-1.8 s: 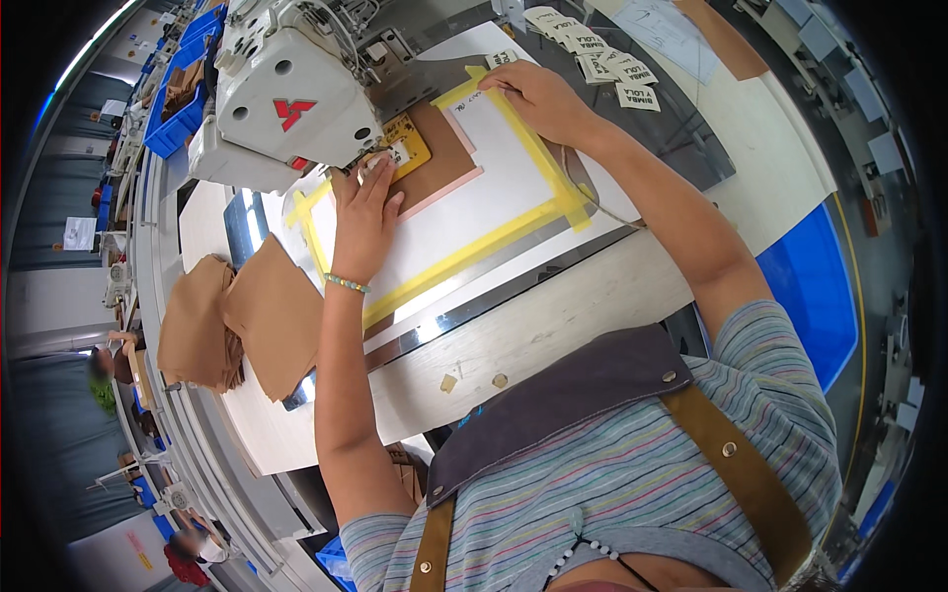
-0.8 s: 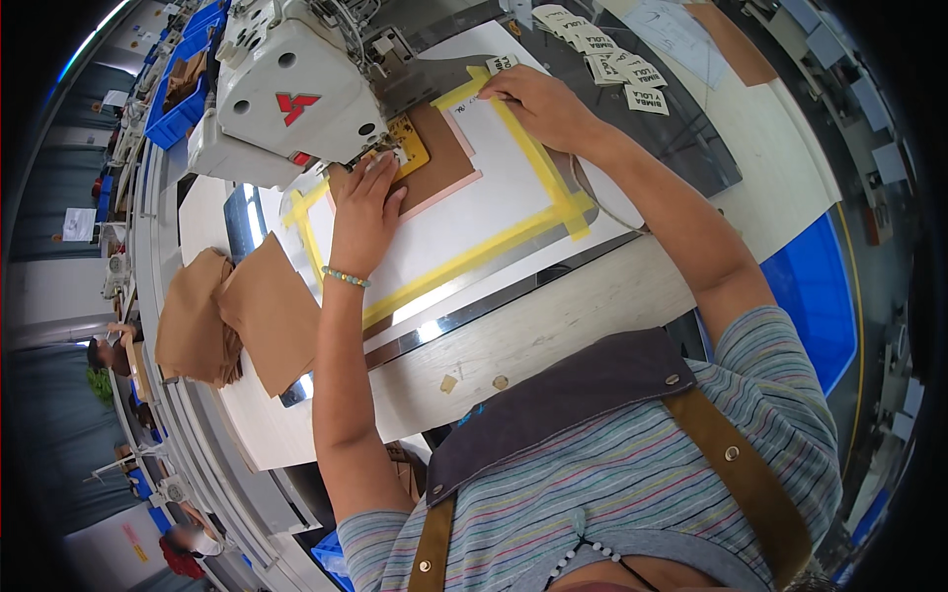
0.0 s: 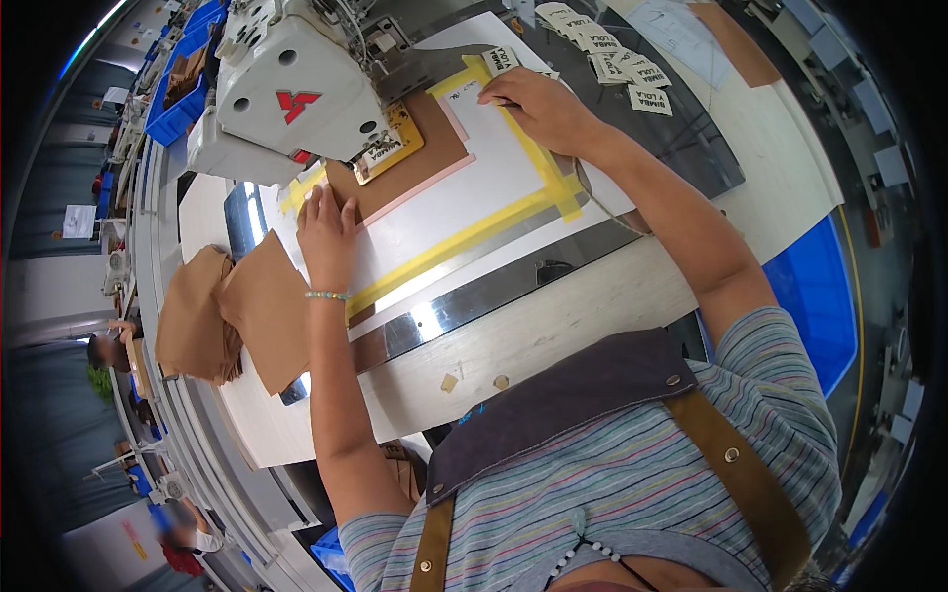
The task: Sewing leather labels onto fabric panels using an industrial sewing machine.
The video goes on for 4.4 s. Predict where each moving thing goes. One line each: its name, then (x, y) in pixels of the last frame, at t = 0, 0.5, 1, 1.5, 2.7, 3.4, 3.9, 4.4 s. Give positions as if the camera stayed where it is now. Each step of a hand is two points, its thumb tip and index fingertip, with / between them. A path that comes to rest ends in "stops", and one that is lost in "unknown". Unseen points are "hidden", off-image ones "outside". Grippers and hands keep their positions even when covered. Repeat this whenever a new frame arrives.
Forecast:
brown fabric panel: (397, 155) (432, 156) (419, 156) (360, 267) (387, 476) (338, 489) stops
brown fabric panel: (270, 309) (270, 309) (270, 309) (270, 309) (270, 309) (273, 314) (264, 298) (335, 249)
white brand label: (381, 149) (416, 145) (417, 148) (351, 274) (393, 489) hidden hidden hidden
black thread snips: hidden (488, 120) (459, 191) (434, 171) (484, 133) (480, 146) (474, 157) (421, 250)
left hand: (345, 203)/(327, 187) (382, 194)/(372, 178) (368, 183)/(375, 173) (339, 280)/(310, 257) (386, 496)/(368, 513) (324, 342)/(317, 323) (270, 280)/(270, 276) (383, 263)/(373, 246)
right hand: (503, 105)/(485, 99) (489, 123)/(472, 116) (466, 182)/(456, 178) (422, 196)/(419, 170) (467, 150)/(454, 131) (467, 162)/(452, 140) (456, 180)/(443, 155) (422, 234)/(398, 231)

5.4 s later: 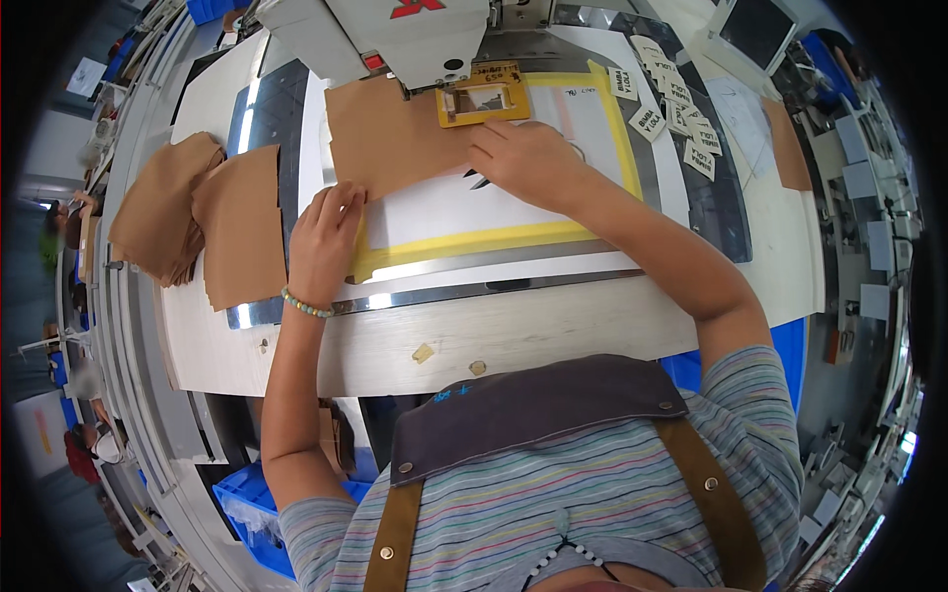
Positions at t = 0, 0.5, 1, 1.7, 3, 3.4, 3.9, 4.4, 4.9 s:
brown fabric panel: (403, 133) (482, 121) stops
white brand label: (647, 121) (647, 121) (647, 121) (647, 121) (647, 111) (574, 104) (468, 109) stops
black thread snips: (480, 179) (571, 181) (575, 203) (578, 200) (655, 116) (583, 121) (480, 141) (516, 136) (505, 130)
left hand: (350, 214)/(358, 191) (412, 185)/(432, 158) (418, 205)/(429, 170) (412, 202)/(421, 167) (408, 207)/(418, 177) (410, 211)/(419, 178) (437, 193)/(446, 153) (464, 154)/(462, 115) (455, 147)/(460, 116)
right hand: (493, 160)/(484, 158) (586, 172)/(566, 150) (591, 190)/(557, 158) (589, 187)/(557, 153) (646, 119)/(645, 107) (643, 121)/(647, 119) (493, 125)/(484, 117) (525, 125)/(502, 111) (519, 119)/(491, 112)

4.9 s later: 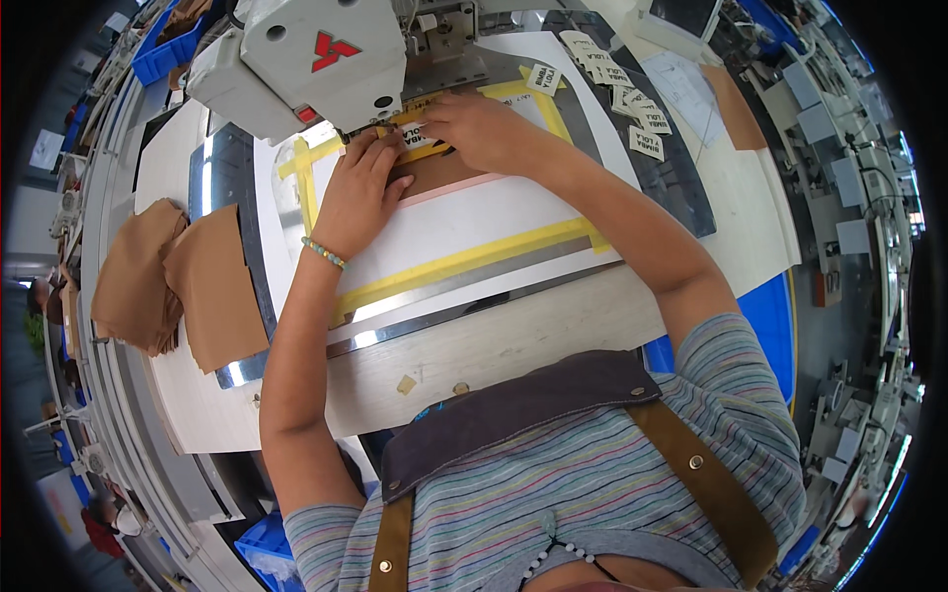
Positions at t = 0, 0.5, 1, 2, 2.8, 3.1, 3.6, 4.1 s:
brown fabric panel: (422, 155) (422, 155) (418, 151) (424, 133) (406, 151) (406, 152) (403, 145) (390, 144)
white brand label: (416, 135) (414, 136) (411, 134) (414, 117) (389, 142) (387, 142) (383, 136) (375, 134)
black thread snips: (449, 152) (451, 154) (446, 153) hidden (476, 107) stops
left hand: (402, 178)/(402, 147) (365, 194)/(366, 164) (371, 193)/(371, 165) (381, 182)/(378, 143) (390, 186)/(390, 150) (390, 186)/(389, 153) (387, 174)/(387, 142) (323, 169)/(311, 149)
right hand: (461, 139)/(433, 136) (454, 140)/(415, 141) (459, 141)/(413, 142) (463, 129)/(439, 120) (480, 110)/(451, 96) stops

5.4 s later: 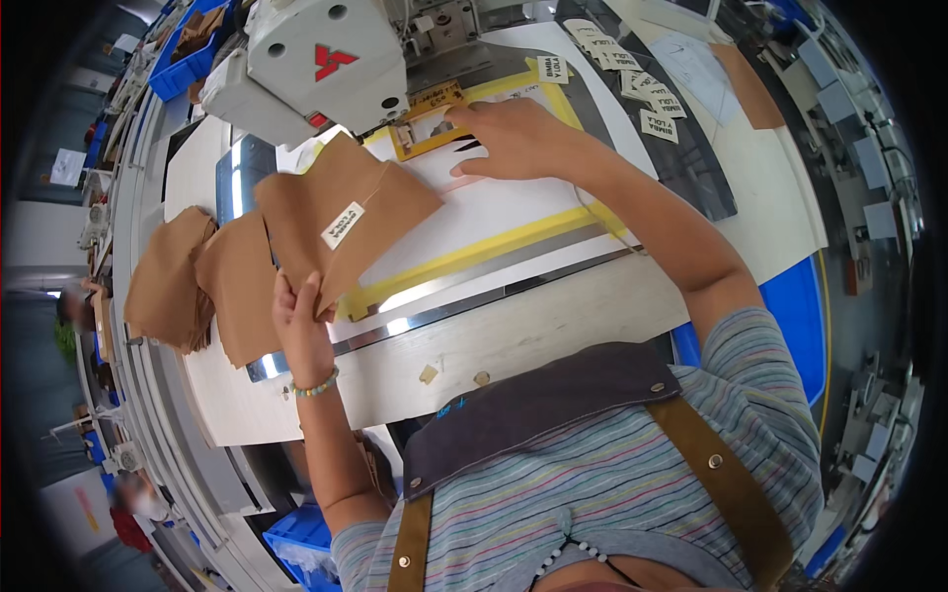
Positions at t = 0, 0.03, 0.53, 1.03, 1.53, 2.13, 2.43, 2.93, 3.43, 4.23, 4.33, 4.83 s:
brown fabric panel: (344, 219) (337, 227) (317, 266) (304, 291) (216, 426) (346, 480) (331, 476) (300, 469) stops
brown fabric panel: (240, 289) (240, 289) (240, 289) (240, 289) (240, 289) (240, 289) (240, 289) (240, 289) (243, 288) (340, 201) (337, 201) (358, 182)
white brand label: (342, 225) (335, 231) (318, 255) (315, 263) (334, 420) (350, 482) (336, 482) (325, 486) (325, 486) (325, 486) (325, 486) hidden
black thread snips: (468, 144) (462, 144) (427, 161) (392, 180) (465, 145) (479, 145) (479, 146) (474, 155) (473, 158) (473, 216) (465, 228) (437, 207)
left hand: (323, 269)/(318, 254) (308, 279)/(302, 264) (286, 312)/(273, 290) (289, 329)/(278, 306) (214, 439)/(211, 423) (357, 504)/(359, 501) (345, 513)/(342, 508) (278, 443)/(257, 455) (288, 301)/(280, 293) (358, 206)/(342, 180) (360, 247)/(345, 214) (399, 255)/(374, 215)
right hand: (469, 147)/(459, 130) (467, 150)/(459, 131) (393, 193)/(403, 184) (391, 192)/(396, 177) (447, 159)/(451, 143) (457, 158)/(458, 142) (459, 158)/(458, 141) (461, 166)/(458, 149) (460, 172)/(458, 154) (462, 211)/(437, 197) (459, 213)/(435, 206) (445, 187)/(437, 185)

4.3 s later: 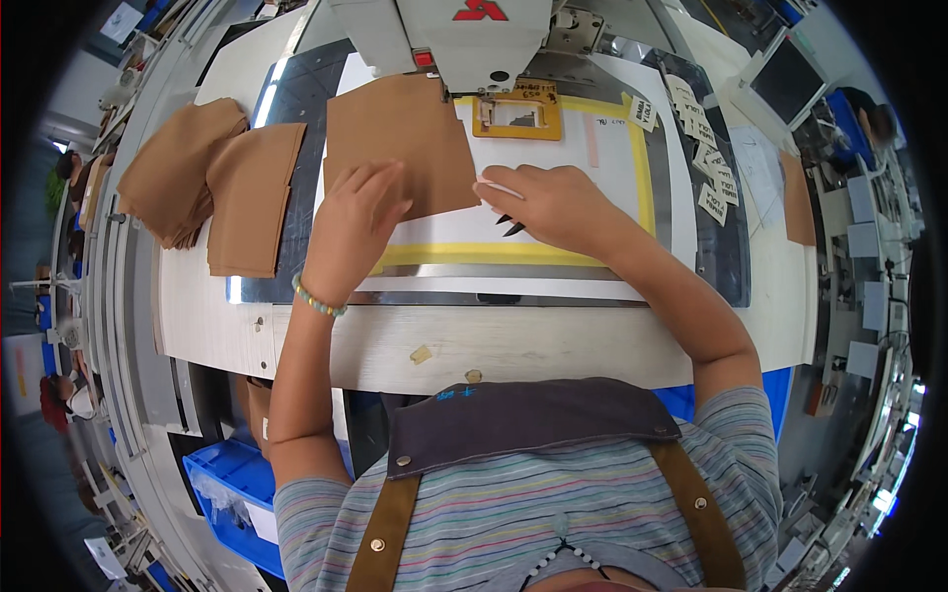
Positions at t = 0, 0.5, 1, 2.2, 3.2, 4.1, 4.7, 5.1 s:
brown fabric panel: (400, 148) (427, 138) (516, 132) (526, 135) stops
white brand label: (643, 114) (643, 114) (643, 114) (643, 114) (515, 158) (513, 121) (511, 120) (502, 119)
black thread snips: (511, 225) (489, 194) (582, 208) (584, 228) (583, 183) (546, 94) (543, 152) (529, 155)
left hand: (398, 203)/(396, 164) (433, 226)/(423, 177) (511, 212)/(516, 156) (447, 215)/(452, 175) (479, 174)/(502, 165) (489, 167)/(492, 129) (479, 150)/(490, 127) (460, 151)/(470, 128)
right hand: (510, 208)/(491, 193) (504, 178)/(498, 173) (600, 199)/(579, 170) (599, 213)/(571, 179) (557, 165)/(542, 152) (534, 107)/(533, 109) (557, 141)/(528, 124) (537, 146)/(503, 129)

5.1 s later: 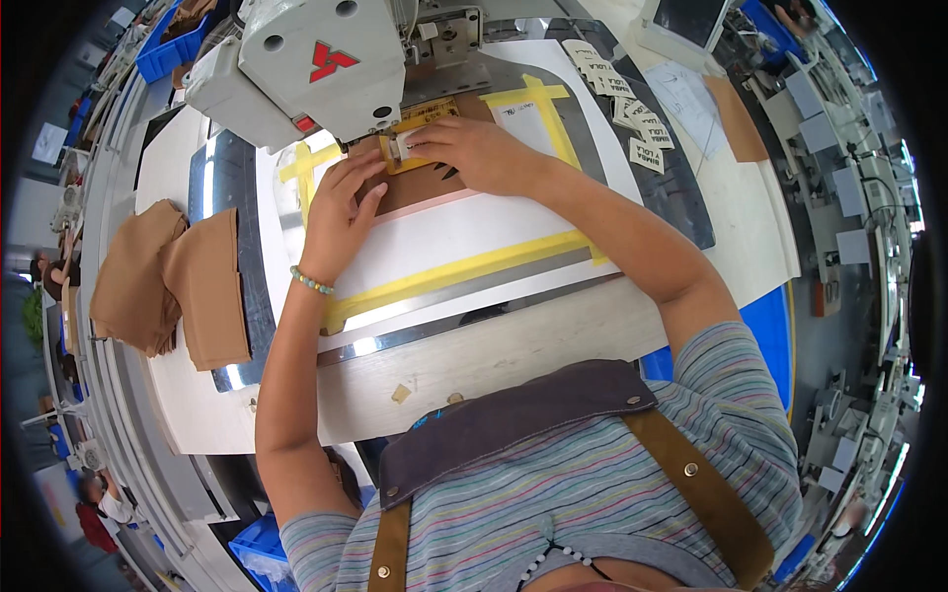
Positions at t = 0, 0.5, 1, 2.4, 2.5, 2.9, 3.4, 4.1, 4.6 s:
brown fabric panel: (422, 160) (422, 160) (418, 143) (411, 165) (412, 165) (424, 159) (420, 140) (391, 152) (444, 156)
white brand label: (412, 144) (409, 145) (404, 129) (385, 151) (386, 151) (393, 149) (387, 134) (370, 142) (413, 143)
black thread snips: (447, 170) (445, 167) (430, 151) (512, 104) (511, 105) hidden hidden hidden hidden
left hand: (378, 190)/(381, 165) (359, 204)/(361, 185) (363, 190)/(364, 171) (383, 188)/(384, 160) (381, 189)/(384, 161) (386, 186)/(389, 160) (376, 172)/(378, 148) (312, 187)/(301, 167) (367, 194)/(357, 165)
right hand: (452, 159)/(415, 154) (446, 158)/(416, 156) (439, 143)/(412, 139) (500, 100)/(487, 91) (499, 101)/(484, 92) (629, 18)/(621, 3) (650, 34)/(652, 32) (575, 157)/(555, 142) (429, 182)/(412, 167)

